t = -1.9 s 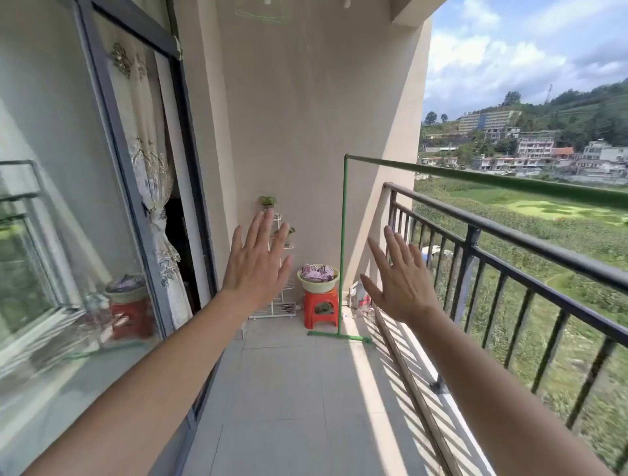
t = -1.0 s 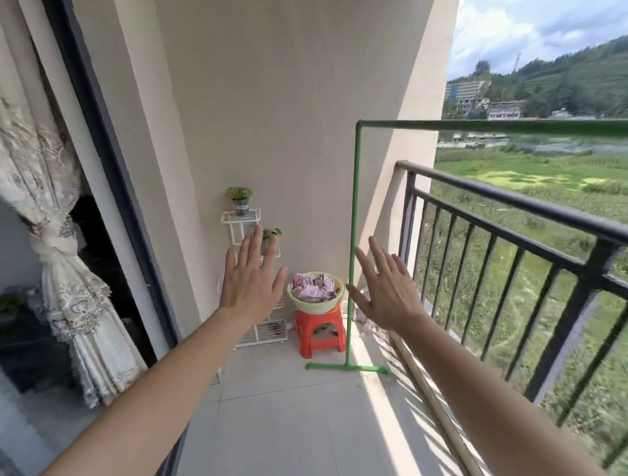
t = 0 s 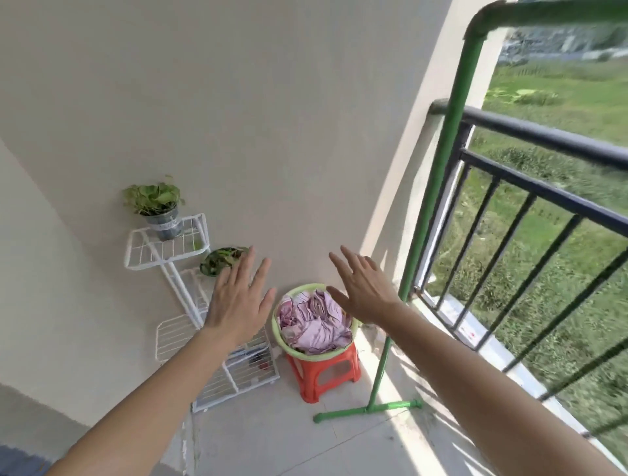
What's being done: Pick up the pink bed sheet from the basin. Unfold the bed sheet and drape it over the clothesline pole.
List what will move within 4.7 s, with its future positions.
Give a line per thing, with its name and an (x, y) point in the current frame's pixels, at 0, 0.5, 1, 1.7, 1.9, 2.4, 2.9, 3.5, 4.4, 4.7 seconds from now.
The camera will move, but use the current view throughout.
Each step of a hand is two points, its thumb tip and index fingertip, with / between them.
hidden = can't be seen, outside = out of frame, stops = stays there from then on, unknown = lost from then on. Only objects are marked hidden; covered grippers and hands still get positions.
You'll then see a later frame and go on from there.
pink floral bed sheet: (314, 321) (314, 321) (312, 317) (309, 287) (306, 267) (297, 222) (310, 190) (333, 203) (332, 191) (326, 190)
left hand: (274, 286)/(263, 259) (295, 296)/(291, 282) (306, 347)/(300, 330) (306, 270)/(300, 264) (311, 256)/(299, 231) (298, 173)/(291, 171) (326, 165)/(316, 107) (313, 136)/(307, 128) (325, 116)/(303, 94) (305, 105)/(314, 120)
right hand: (327, 286)/(334, 250) (328, 294)/(331, 284) (315, 349)/(315, 327) (319, 272)/(326, 268) (322, 226)/(331, 226) (328, 161)/(350, 170) (334, 95)/(345, 111) (357, 123)/(373, 126) (340, 108)/(341, 115) (344, 73)/(369, 65)

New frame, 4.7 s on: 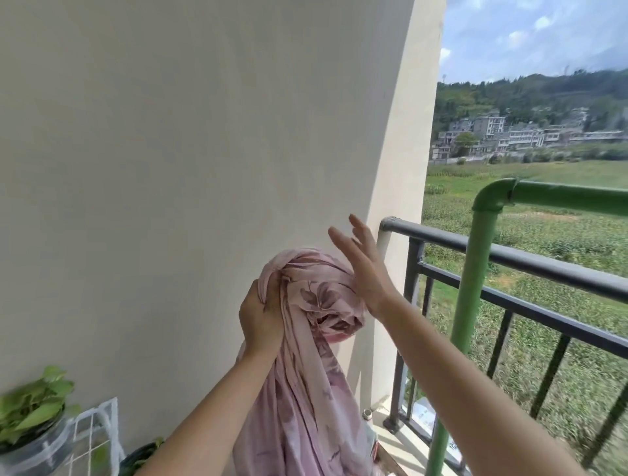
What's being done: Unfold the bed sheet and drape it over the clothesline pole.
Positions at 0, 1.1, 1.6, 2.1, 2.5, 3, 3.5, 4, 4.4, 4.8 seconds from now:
pink floral bed sheet: (304, 363) (311, 357) (303, 320) (336, 224) (424, 213) outside hidden hidden hidden hidden
left hand: (271, 270)/(281, 280) (269, 253)/(273, 267) (239, 201)/(239, 236) (303, 41)/(289, 86) outside/(415, 34) unknown
right hand: (325, 239)/(345, 218) (285, 263)/(305, 247) (332, 195)/(363, 221) (400, 37)/(432, 42) outside unknown

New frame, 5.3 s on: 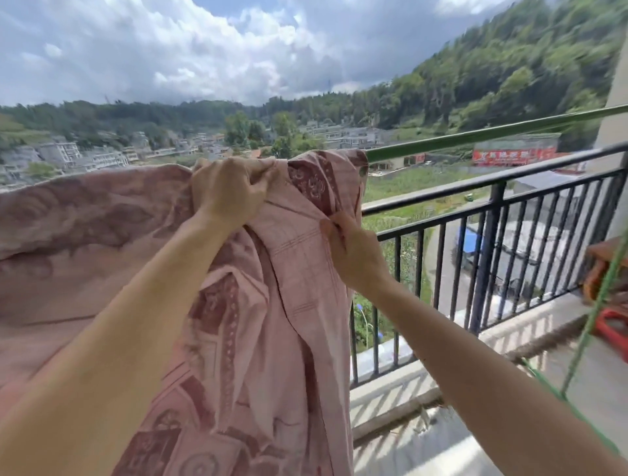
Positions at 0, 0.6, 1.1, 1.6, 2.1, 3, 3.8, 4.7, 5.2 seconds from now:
pink floral bed sheet: (211, 314) (325, 291) (432, 258) (414, 238) (386, 238) (378, 239) (382, 232) (501, 195) (594, 169)
left hand: (279, 164)/(268, 156) (411, 131)/(407, 130) (500, 132)/(483, 130) (455, 141)/(450, 139) (438, 161)/(438, 135) (413, 140)/(410, 135) (443, 117)/(439, 113) (568, 93)/(562, 89) outside
right hand: (325, 221)/(324, 225) (491, 165)/(489, 176) (543, 166)/(532, 170) (467, 169)/(474, 157) (480, 130)/(473, 134) (448, 150)/(452, 143) (484, 96)/(474, 108) outside/(627, 113) outside

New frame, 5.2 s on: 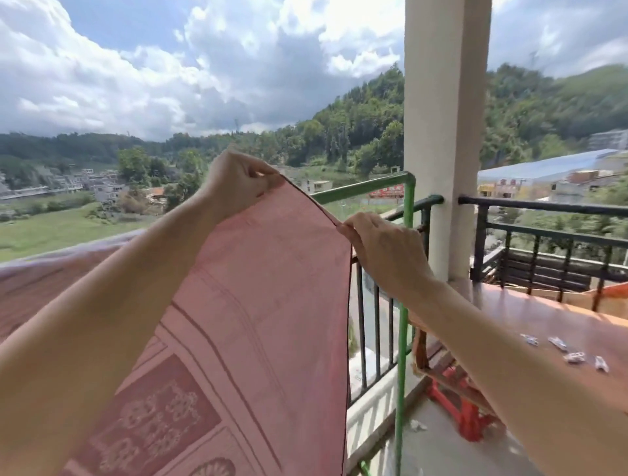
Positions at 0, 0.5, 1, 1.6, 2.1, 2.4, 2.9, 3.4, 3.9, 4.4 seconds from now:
pink floral bed sheet: (196, 339) (259, 263) (344, 244) (415, 245) (393, 279) (404, 276) (414, 272) (424, 264) (427, 267) (437, 270)
left hand: (283, 176)/(281, 170) (313, 154)/(311, 148) (375, 146)/(372, 143) (417, 157)/(400, 153) (381, 177)/(373, 174) (373, 163)/(368, 167) (386, 167)/(385, 178) (410, 162)/(405, 165) (399, 170)/(396, 169) (416, 169)/(402, 166)
right hand: (342, 224)/(354, 231) (351, 189)/(353, 194) (410, 175)/(407, 181) (442, 173)/(433, 181) (411, 177)/(404, 189) (412, 163)/(408, 169) (424, 174)/(401, 191) (408, 202)/(398, 201) (410, 196)/(403, 197) (424, 193)/(416, 192)

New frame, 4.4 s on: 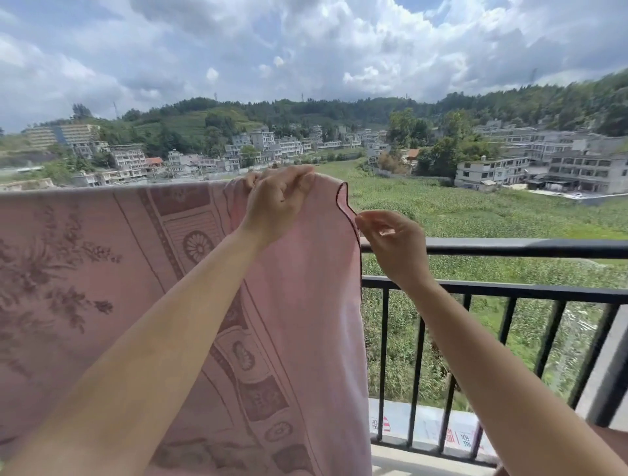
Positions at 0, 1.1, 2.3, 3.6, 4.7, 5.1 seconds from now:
pink floral bed sheet: (201, 339) (187, 283) (187, 283) outside outside outside
left hand: (313, 177)/(314, 168) outside outside outside outside outside
right hand: (359, 222)/(360, 216) outside outside outside outside outside

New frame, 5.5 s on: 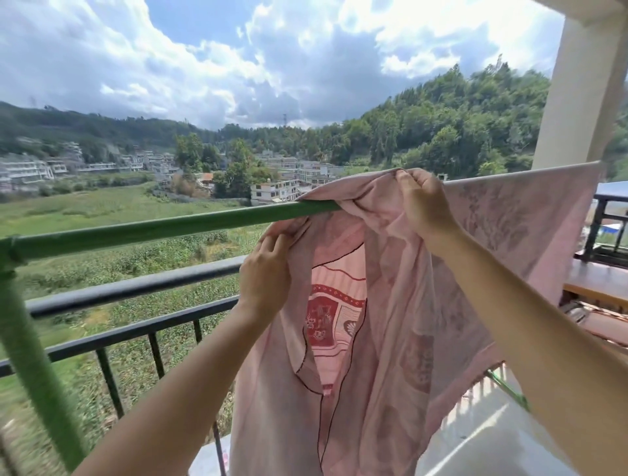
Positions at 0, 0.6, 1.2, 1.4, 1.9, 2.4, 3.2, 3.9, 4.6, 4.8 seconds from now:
pink floral bed sheet: (397, 309) (411, 294) (447, 266) (450, 264) (462, 259) (459, 268) (434, 268) (269, 323) (275, 342) (303, 339)
left hand: (278, 254)/(290, 240) (328, 247)/(324, 245) (376, 171)/(373, 182) (369, 138)/(373, 154) (381, 190)/(375, 198) (382, 167)/(382, 177) (334, 122)/(326, 109) outside outside (107, 285)/(85, 309)
right hand: (400, 169)/(395, 182) (365, 148)/(375, 174) (428, 112)/(430, 124) (433, 159)/(442, 149) (407, 185)/(422, 185) (427, 177)/(415, 189) (401, 125)/(397, 133) (27, 204)/(56, 216) (98, 230)/(109, 217) (145, 214)/(154, 211)

